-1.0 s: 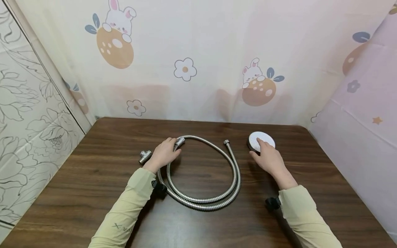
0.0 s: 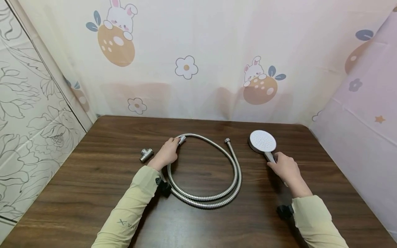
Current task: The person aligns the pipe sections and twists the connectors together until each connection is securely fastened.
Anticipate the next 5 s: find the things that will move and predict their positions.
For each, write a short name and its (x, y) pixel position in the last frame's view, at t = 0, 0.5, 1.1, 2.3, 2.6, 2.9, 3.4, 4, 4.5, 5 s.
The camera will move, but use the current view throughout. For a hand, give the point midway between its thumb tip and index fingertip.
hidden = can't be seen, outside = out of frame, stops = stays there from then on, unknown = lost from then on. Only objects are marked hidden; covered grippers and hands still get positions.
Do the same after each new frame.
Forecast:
chrome shower head with white face: (267, 149) (266, 149) (265, 149) (255, 149) (253, 145) (251, 141) (246, 137) (240, 130) (235, 124) (234, 124)
coiled metal shower hose: (202, 199) (202, 198) (202, 199) (202, 203) (202, 204) (202, 204) (202, 204) (203, 206) stops
left hand: (183, 145) (184, 144) (185, 143) (188, 144) (188, 143) (188, 143) (189, 139) (192, 140) (194, 140) (196, 141)
right hand: (280, 160) (280, 163) (273, 161) (258, 159) (255, 155) (252, 152) (248, 148) (242, 142) (237, 136) (233, 135)

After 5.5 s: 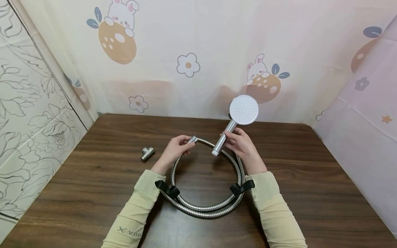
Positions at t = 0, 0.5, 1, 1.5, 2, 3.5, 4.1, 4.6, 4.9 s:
chrome shower head with white face: (237, 121) (237, 120) (239, 117) (239, 113) (239, 114) (236, 112) stops
right hand: (234, 130) (235, 128) (236, 124) (234, 120) (233, 119) (229, 118) stops

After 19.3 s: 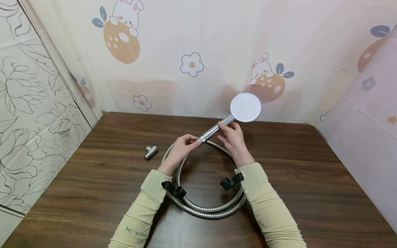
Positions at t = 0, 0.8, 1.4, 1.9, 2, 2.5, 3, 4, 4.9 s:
chrome shower head with white face: (234, 116) (234, 117) (232, 116) (230, 120) (230, 120) (226, 121) (224, 123) (221, 124) (217, 128)
coiled metal shower hose: (207, 210) (207, 209) (207, 211) (208, 211) (208, 211) (208, 213) (208, 214) (210, 218) (211, 220)
left hand: (206, 141) (206, 142) (206, 142) (205, 144) (205, 144) (204, 146) (204, 147) (205, 149) (206, 151)
right hand: (229, 122) (228, 122) (227, 123) (225, 128) (224, 128) (219, 130) (219, 133) (218, 135) (216, 139)

